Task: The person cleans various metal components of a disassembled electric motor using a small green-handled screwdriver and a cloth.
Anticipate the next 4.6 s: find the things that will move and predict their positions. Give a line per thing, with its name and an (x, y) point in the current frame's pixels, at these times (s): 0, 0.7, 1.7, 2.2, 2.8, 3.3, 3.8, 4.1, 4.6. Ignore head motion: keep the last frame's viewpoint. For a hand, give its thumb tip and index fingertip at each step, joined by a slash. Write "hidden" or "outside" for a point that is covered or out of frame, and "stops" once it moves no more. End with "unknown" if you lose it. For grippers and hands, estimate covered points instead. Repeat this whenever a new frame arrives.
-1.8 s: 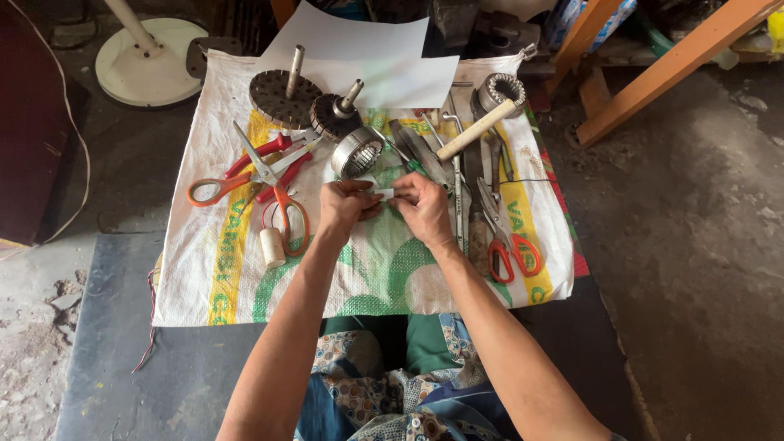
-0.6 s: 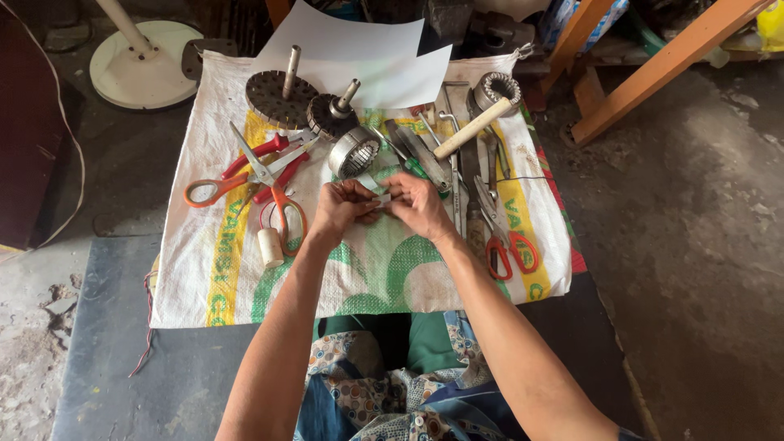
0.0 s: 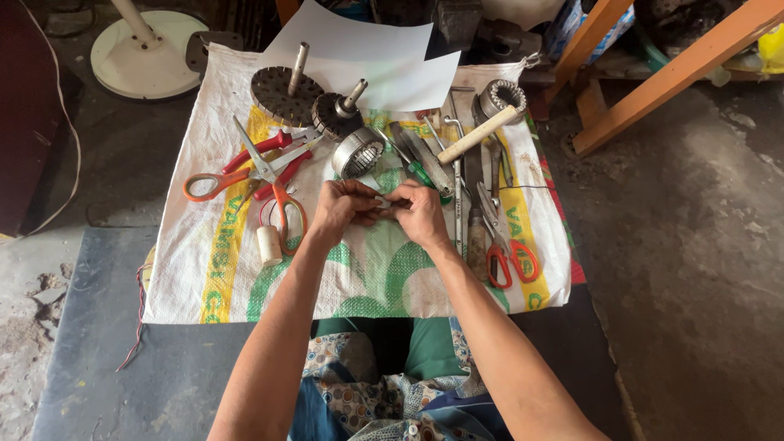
left hand: (373, 201)/(374, 196) (381, 203)/(379, 195) (375, 186)/(368, 176) (353, 159)/(340, 145) (349, 159)/(336, 146) (350, 158)/(338, 146) stops
right hand: (386, 213)/(385, 199) (390, 207)/(386, 199) (379, 187)/(379, 187) (379, 178)/(376, 174) (382, 177)/(380, 174) (382, 178)/(380, 175) (378, 175)/(381, 168) stops

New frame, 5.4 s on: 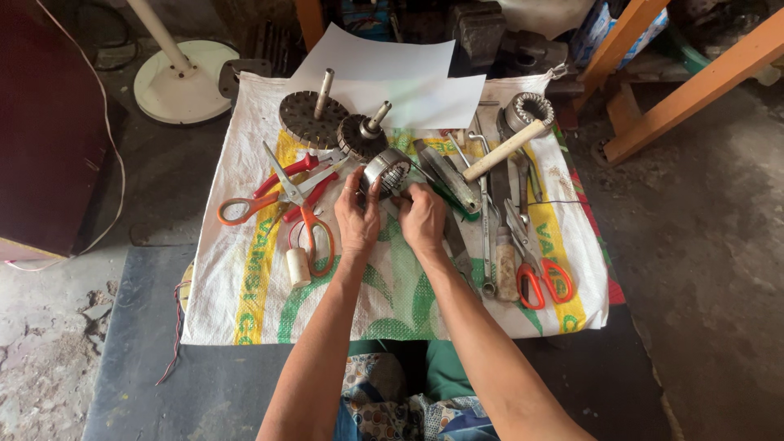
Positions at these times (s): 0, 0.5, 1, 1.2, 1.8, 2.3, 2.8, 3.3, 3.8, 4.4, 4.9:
small translucent insulation strip: (396, 200) hidden hidden hidden hidden hidden hidden hidden (410, 217) (412, 214) (402, 219)
left hand: (377, 181)/(365, 168) (378, 181)/(366, 169) (377, 180)/(364, 168) (375, 180)/(363, 168) (370, 188)/(361, 167) (370, 189)/(363, 169) (370, 189)/(364, 169) (379, 184)/(363, 171) (383, 190)/(367, 177) (374, 208)/(368, 201) (398, 215)/(397, 216)
right hand: (404, 199)/(405, 200) (406, 197)/(407, 196) (405, 190)/(397, 185) (399, 195)/(397, 187) (395, 191)/(404, 181) (394, 188)/(402, 179) (397, 190)/(403, 181) (414, 184)/(412, 182) (397, 215)/(405, 211) (409, 216)/(406, 212) (404, 219)/(402, 218)

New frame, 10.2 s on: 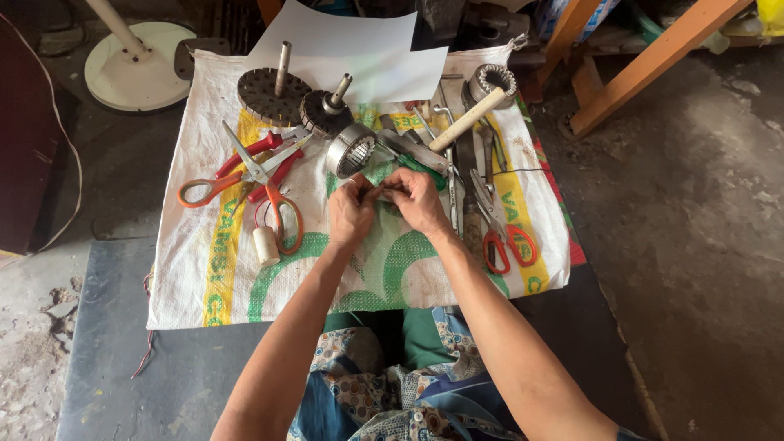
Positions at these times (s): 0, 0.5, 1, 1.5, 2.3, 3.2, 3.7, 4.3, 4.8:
flat steel ruler: (419, 151) (419, 151) (419, 151) (419, 151) (419, 151) (419, 151) (419, 151) (424, 127) (419, 154)
left hand: (377, 187)/(370, 193) (390, 197)/(380, 191) (376, 188)/(380, 185) (376, 191)/(378, 189) (380, 193)/(379, 194) (378, 182)/(374, 187) (381, 207)/(371, 189) (378, 215)/(379, 196) (373, 219)/(376, 194)
right hand: (387, 193)/(384, 188) (390, 182)/(390, 176) (388, 178)/(389, 175) (385, 188)/(388, 190) (387, 197)/(391, 195) (390, 198)/(388, 199) (389, 199)/(396, 198) (441, 149)/(445, 144) (393, 185)/(402, 179)

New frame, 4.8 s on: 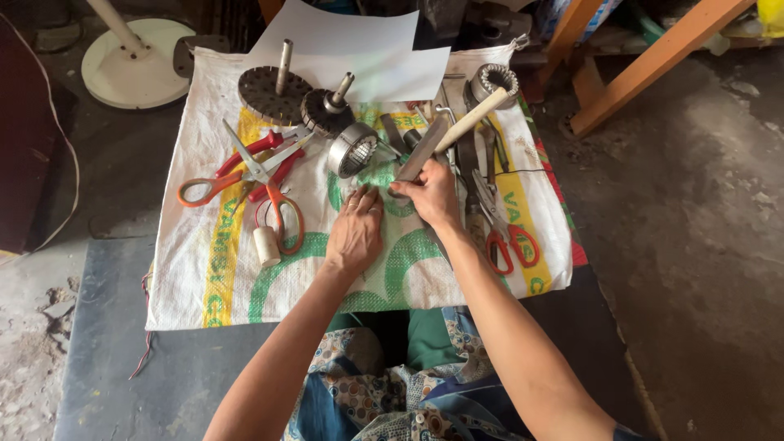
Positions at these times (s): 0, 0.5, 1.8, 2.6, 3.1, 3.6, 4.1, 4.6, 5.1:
flat steel ruler: (421, 152) (413, 152) (397, 143) (407, 146) (406, 147) (395, 149) (400, 143) (401, 143) (425, 157)
left hand: (374, 218)/(377, 193) (372, 221)/(384, 192) (378, 221)/(381, 194) (373, 222)/(383, 190) (378, 224)/(388, 193) (381, 220)/(382, 197) (385, 220)/(383, 196) (386, 220)/(383, 198) (369, 207)/(356, 165)

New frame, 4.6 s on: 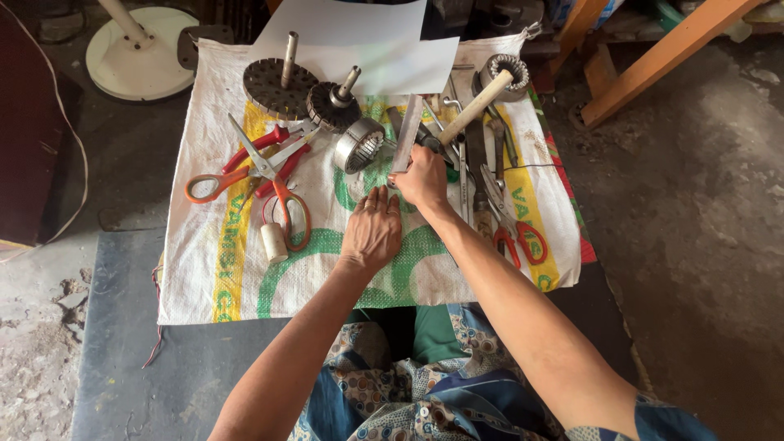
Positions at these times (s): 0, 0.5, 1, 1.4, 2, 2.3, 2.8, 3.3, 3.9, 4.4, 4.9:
flat steel ruler: (407, 137) (430, 153) (415, 208) (416, 208) (414, 212) (408, 206) (437, 146) (432, 155) stops
left hand: (391, 215)/(388, 193) (374, 201)/(362, 159) (376, 206)/(364, 152) (372, 201)/(354, 159) (376, 208)/(363, 166) (374, 207)/(368, 165) (362, 205)/(361, 167) (375, 204)/(367, 177) (390, 177)/(392, 178) (390, 177)/(390, 181) (387, 184)/(388, 183)
right hand: (389, 174)/(403, 164) (406, 178)/(405, 174) (398, 201)/(405, 195) (397, 198)/(402, 195) (396, 211)/(404, 200) (401, 204)/(400, 200) (433, 169)/(441, 155) (400, 199)/(396, 184) (398, 183)/(398, 176) (398, 183)/(399, 176) (399, 185)/(393, 183)

